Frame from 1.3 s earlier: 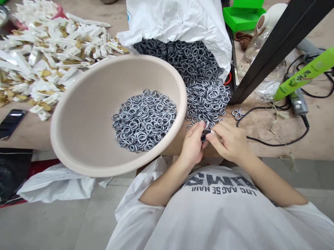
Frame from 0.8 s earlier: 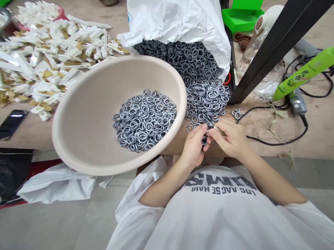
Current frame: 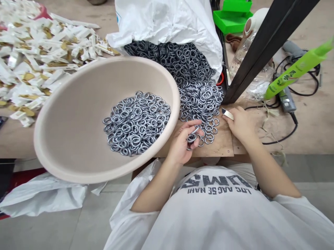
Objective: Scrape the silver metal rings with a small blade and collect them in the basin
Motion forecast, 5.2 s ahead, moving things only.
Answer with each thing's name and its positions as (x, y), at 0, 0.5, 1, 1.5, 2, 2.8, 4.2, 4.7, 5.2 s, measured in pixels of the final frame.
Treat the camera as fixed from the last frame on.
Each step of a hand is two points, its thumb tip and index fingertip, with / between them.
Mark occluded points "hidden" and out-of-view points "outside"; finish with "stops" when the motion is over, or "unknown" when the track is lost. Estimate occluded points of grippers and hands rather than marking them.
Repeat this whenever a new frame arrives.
small blade with cream handle: (228, 114) (219, 120) (215, 121) (210, 126) (213, 118) (211, 131) hidden (214, 117) (218, 126)
handful of silver metal rings: (193, 135) (196, 131) (203, 135) (202, 137) (186, 137) (203, 132) (201, 144) (191, 134) (204, 137)
left hand: (195, 126)/(199, 124) (205, 124)/(206, 131) (207, 124)/(206, 133) (209, 129)/(205, 139) (189, 128)/(193, 125) (203, 125)/(202, 133) (203, 132)/(201, 144) (194, 123)/(195, 127) (209, 129)/(209, 137)
right hand: (224, 115)/(228, 116) (208, 121)/(208, 125) (205, 122)/(201, 124) (207, 126)/(215, 134) (209, 121)/(212, 121) (203, 135)/(207, 132) (212, 115)/(217, 123) (204, 118)/(208, 124) (207, 131)/(206, 126)

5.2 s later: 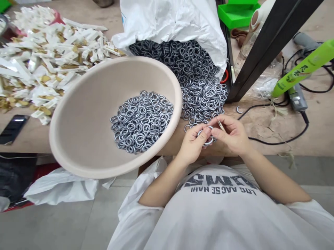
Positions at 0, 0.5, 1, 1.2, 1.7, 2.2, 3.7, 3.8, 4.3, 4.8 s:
small blade with cream handle: (221, 126) (213, 134) (208, 113) (218, 109) (221, 126) (214, 132) hidden hidden (213, 117) (214, 118)
handful of silver metal rings: (206, 136) (203, 139) (190, 138) (186, 136) (204, 132) (203, 135) (150, 130) (148, 130) hidden hidden
left hand: (211, 128)/(211, 137) (208, 129)/(207, 137) (192, 127)/(197, 124) (188, 121)/(192, 126) (206, 122)/(207, 127) (206, 125)/(205, 131) unknown
right hand: (209, 130)/(208, 125) (210, 139)/(219, 145) (207, 115)/(209, 114) (209, 113)/(212, 115) (212, 125)/(213, 124) (214, 136)/(215, 140) (217, 117)/(225, 128) (216, 118)/(225, 129) (205, 119)/(212, 124) (179, 122)/(181, 112)

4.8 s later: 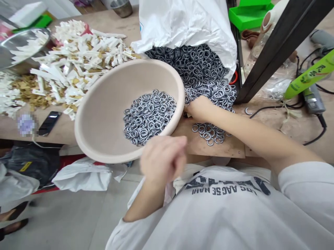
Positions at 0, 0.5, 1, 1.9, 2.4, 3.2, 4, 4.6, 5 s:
small blade with cream handle: (222, 119) (223, 120) (224, 126) (217, 136) (207, 136) (211, 124) (215, 123) (219, 130) (210, 135)
handful of silver metal rings: hidden hidden (214, 137) (212, 136) (198, 138) hidden hidden (209, 134) (205, 132)
left hand: (184, 147)/(192, 140) (191, 130)/(196, 123) (214, 129)/(213, 135) (213, 129)/(212, 142) (195, 132)/(198, 143) (192, 130)/(195, 130) (206, 126)/(207, 136) (209, 127)/(213, 135) (203, 124)/(204, 136)
right hand: (187, 121)/(189, 112) (219, 124)/(217, 117) (212, 130)/(213, 131) (216, 134)/(224, 141) (196, 143)/(199, 136) (199, 129)/(207, 130) (212, 124)/(210, 124) (208, 133)/(207, 133) (209, 136)/(215, 141)

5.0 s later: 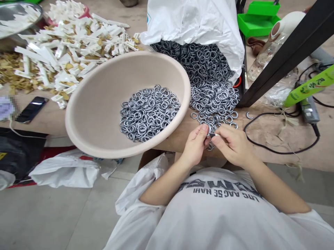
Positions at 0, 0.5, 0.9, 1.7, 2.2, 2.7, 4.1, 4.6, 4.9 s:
small blade with cream handle: (214, 135) (207, 117) (203, 116) (220, 127) (214, 120) (210, 114) (217, 133) (207, 127) (202, 125)
handful of silver metal rings: (209, 133) (201, 139) (188, 139) (212, 129) (208, 139) (187, 137) (214, 132) (216, 145) (188, 140)
left hand: (208, 124)/(207, 137) (201, 134)/(203, 145) (191, 133)/(193, 130) (213, 119)/(211, 134) (208, 128)/(206, 142) (190, 123)/(191, 131) (216, 126)/(212, 137) (219, 141)/(217, 149) (192, 139)/(197, 133)
right hand: (213, 136)/(218, 142) (203, 118)/(207, 119) (203, 119)/(205, 121) (218, 129)/(220, 134) (216, 117)/(221, 124) (205, 118)/(208, 118) (217, 136)/(225, 142) (219, 118)/(225, 127) (201, 130)/(203, 125)

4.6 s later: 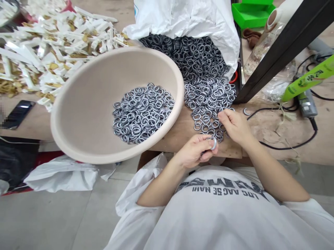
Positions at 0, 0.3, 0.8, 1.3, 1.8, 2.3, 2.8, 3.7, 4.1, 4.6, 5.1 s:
small blade with cream handle: (203, 125) (199, 123) (214, 119) (224, 118) (212, 133) (214, 121) (215, 110) (223, 126) (217, 135) (219, 125) (216, 112)
handful of silver metal rings: (212, 144) (184, 140) (192, 130) (211, 136) (207, 138) (199, 141) (186, 138) (211, 137) (209, 136) (204, 136) (138, 134)
left hand: (216, 140)/(214, 148) (188, 138)/(193, 132) (198, 120)/(199, 130) (215, 124)/(211, 137) (210, 122)/(206, 135) (201, 128)/(199, 141) (189, 121)/(190, 125) (213, 126)/(212, 137) (210, 122)/(209, 135) (206, 125)/(205, 137) (152, 118)/(147, 105)
right hand: (216, 116)/(222, 125) (197, 128)/(200, 123) (203, 123)/(207, 123) (217, 119)/(214, 126) (209, 136)/(216, 140) (212, 114)/(218, 122) (205, 113)/(208, 116) (215, 128)/(218, 129) (214, 141)/(223, 146) (215, 130)/(217, 132) (208, 116)/(212, 116)

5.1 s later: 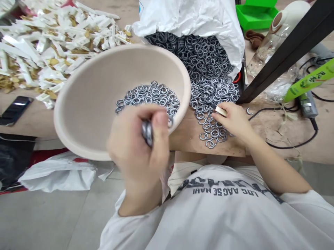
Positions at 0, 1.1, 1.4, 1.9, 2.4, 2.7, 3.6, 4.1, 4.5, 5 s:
small blade with cream handle: (220, 111) (231, 119) (219, 126) (216, 129) (216, 115) (219, 114) (236, 114) (224, 122) (209, 116) (231, 116)
handful of silver metal rings: hidden (221, 123) (214, 125) (212, 126) (199, 126) (201, 124) (220, 128) (220, 131) (194, 130) (211, 125)
left hand: (163, 115)/(159, 101) (224, 116)/(220, 129) (216, 115)/(212, 127) (215, 117)/(209, 130) (200, 122)/(203, 118) (201, 118)/(203, 118) (224, 122)/(218, 132) (223, 126)/(215, 139) (198, 125)/(200, 119) (215, 120)/(219, 125)
right hand: (212, 115)/(217, 115) (224, 119)/(224, 119) (218, 130)/(223, 135) (213, 132)/(222, 138) (214, 116)/(216, 115) (219, 115)/(217, 115) (227, 117)/(224, 123) (223, 120)/(228, 131) (209, 118)/(211, 118) (220, 113)/(220, 115)

